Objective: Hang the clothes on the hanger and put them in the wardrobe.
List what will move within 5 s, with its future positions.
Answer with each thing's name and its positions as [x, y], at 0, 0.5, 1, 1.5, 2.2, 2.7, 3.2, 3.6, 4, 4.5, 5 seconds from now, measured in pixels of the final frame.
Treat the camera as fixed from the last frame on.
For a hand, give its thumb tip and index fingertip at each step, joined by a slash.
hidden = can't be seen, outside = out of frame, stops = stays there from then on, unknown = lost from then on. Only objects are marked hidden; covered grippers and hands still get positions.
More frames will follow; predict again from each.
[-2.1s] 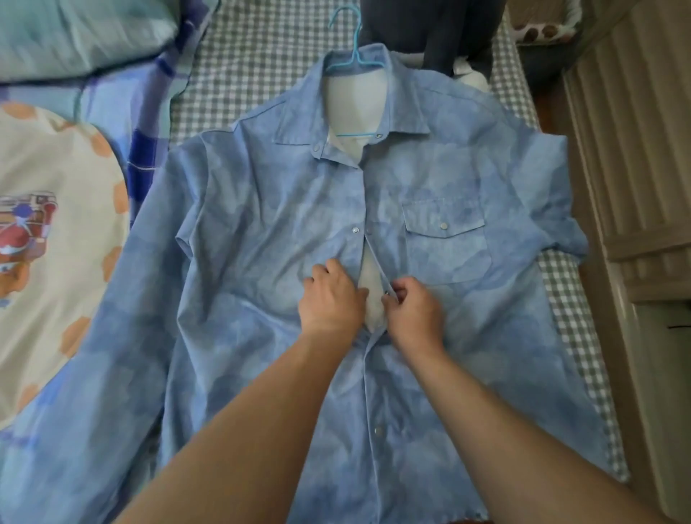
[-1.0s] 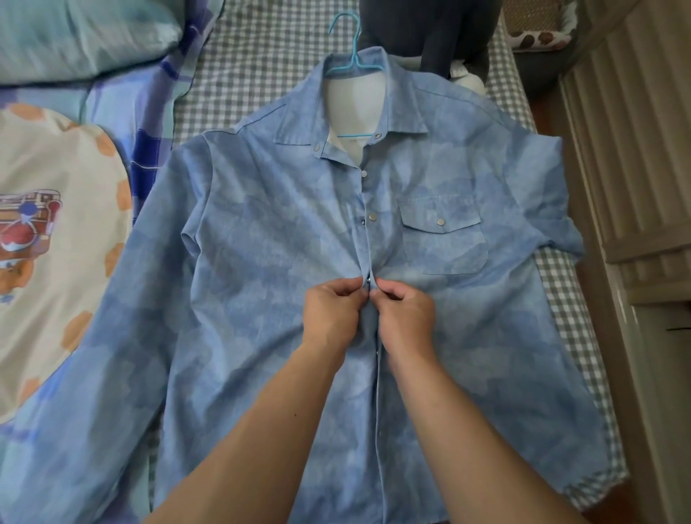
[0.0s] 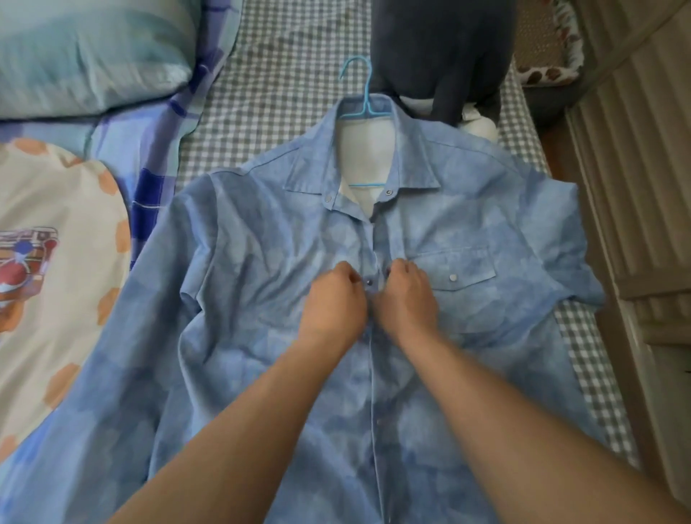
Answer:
light blue button-up shirt: [373, 346] [384, 342] [384, 338] [379, 341] [377, 352] [377, 340] [375, 325] stops
left hand: [352, 284]/[352, 287] [370, 280]/[351, 286] [365, 275]/[341, 279] [362, 282]/[358, 279] [368, 290]/[370, 284] [334, 248]/[338, 225] [372, 199]/[362, 208] [372, 212]/[366, 220] [364, 210]/[356, 216] [367, 218]/[360, 209] [364, 203]/[366, 210]
right hand: [380, 286]/[391, 278] [392, 288]/[393, 279] [399, 272]/[394, 294] [382, 289]/[384, 282] [383, 291]/[378, 277] [405, 243]/[409, 235] [395, 211]/[399, 208] [377, 213]/[384, 219] [379, 226]/[385, 230] [382, 229]/[380, 237] [404, 244]/[386, 239]

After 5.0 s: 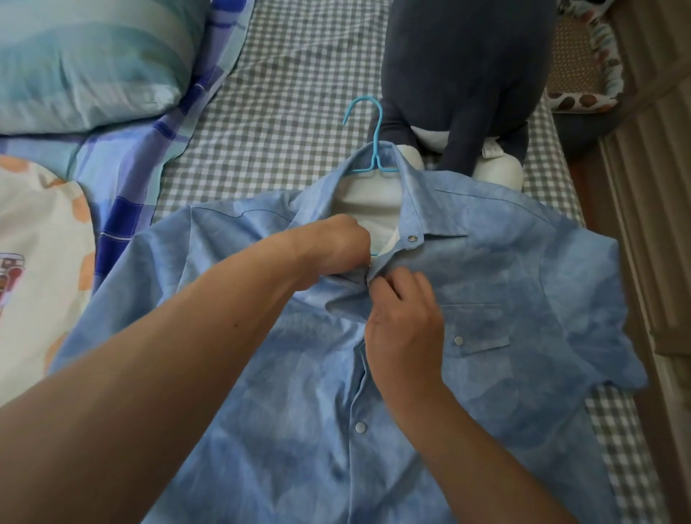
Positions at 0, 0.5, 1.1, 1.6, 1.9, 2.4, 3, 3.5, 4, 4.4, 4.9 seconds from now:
light blue button-up shirt: [361, 411] [361, 405] [359, 329] [361, 341] [363, 343] [362, 349] [363, 349] [363, 346] [361, 361] [361, 507] hidden
blue hanger: [376, 165] [376, 165] [376, 165] [376, 165] [376, 165] [376, 165] [376, 165] [376, 165] [384, 196] [535, 230] hidden
left hand: [357, 255]/[357, 265] [316, 262]/[332, 253] [372, 195]/[359, 197] [365, 207]/[372, 201] [370, 212]/[375, 186] [363, 214]/[364, 194] [361, 216]/[355, 196] [372, 243]/[359, 220] [326, 320]/[366, 281] [286, 367]/[279, 273] unknown
right hand: [400, 307]/[379, 303] [437, 270]/[424, 218] [382, 191]/[387, 196] [373, 208]/[380, 199] [373, 209]/[373, 198] [371, 227]/[368, 212] [376, 228]/[371, 214] [385, 242]/[377, 222] [386, 202]/[396, 184] [494, 259]/[522, 219] unknown

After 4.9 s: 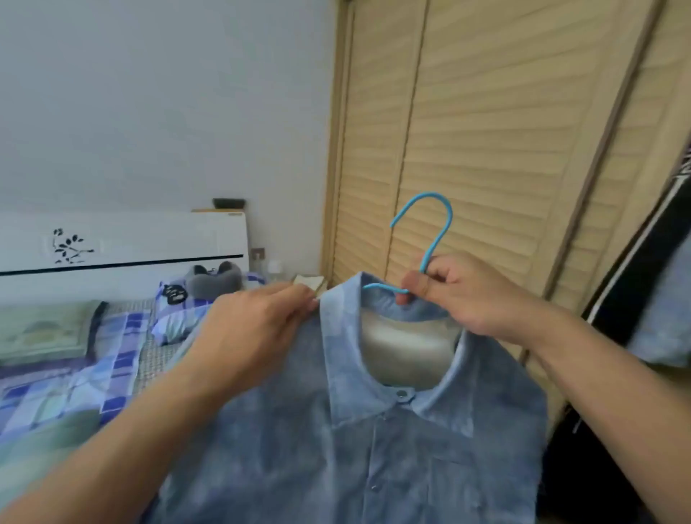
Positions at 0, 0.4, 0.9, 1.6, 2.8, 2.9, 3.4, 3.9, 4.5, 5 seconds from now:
light blue button-up shirt: [367, 448] outside outside outside outside outside outside outside outside outside
blue hanger: [419, 283] outside outside outside outside outside outside outside outside outside
left hand: [312, 303]/[298, 314] outside outside outside outside outside outside outside outside outside
right hand: [395, 292]/[401, 311] outside outside outside outside outside outside outside outside outside

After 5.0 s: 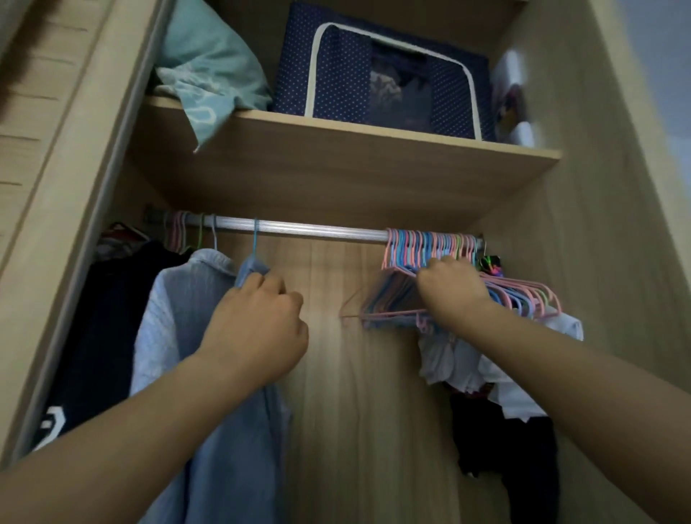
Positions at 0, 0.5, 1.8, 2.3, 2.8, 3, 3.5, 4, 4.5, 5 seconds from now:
pink hanger: [391, 279] [373, 273] hidden hidden hidden hidden hidden hidden hidden hidden
left hand: [295, 314]/[284, 318] [295, 356]/[283, 368] unknown
right hand: [432, 286]/[429, 279] [409, 269]/[409, 263] unknown

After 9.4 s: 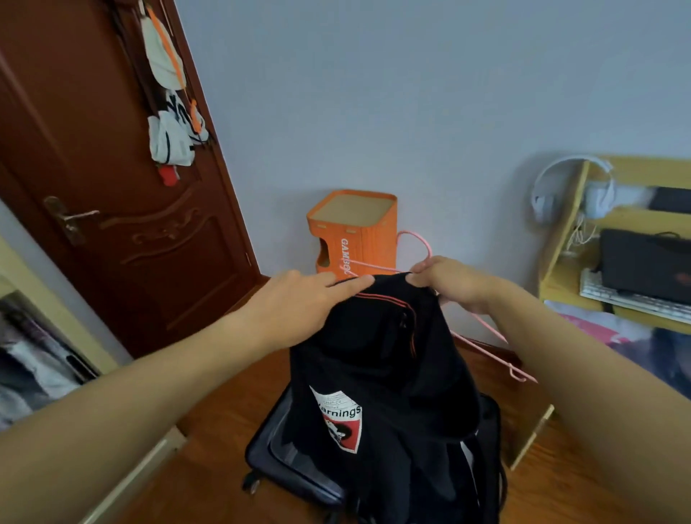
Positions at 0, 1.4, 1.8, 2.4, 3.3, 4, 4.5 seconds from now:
pink hanger: [443, 303] [410, 326] [412, 316] [465, 295] [454, 263] [456, 256] [411, 227]
black hoodie with red and white print: [383, 394] [361, 378] [343, 396] [361, 359] [352, 353] [385, 365] [340, 368]
left hand: [321, 292]/[372, 273] [349, 260]/[378, 242] [328, 259]/[363, 256] [296, 251]/[307, 256] [326, 130]/[319, 154] [426, 223]/[403, 234] [378, 208]/[371, 226]
right hand: [407, 280]/[404, 290] [410, 297]/[416, 323] [411, 286]/[426, 305] [483, 253]/[476, 268] [460, 219]/[464, 240] [456, 207]/[461, 228] [382, 332]/[386, 304]

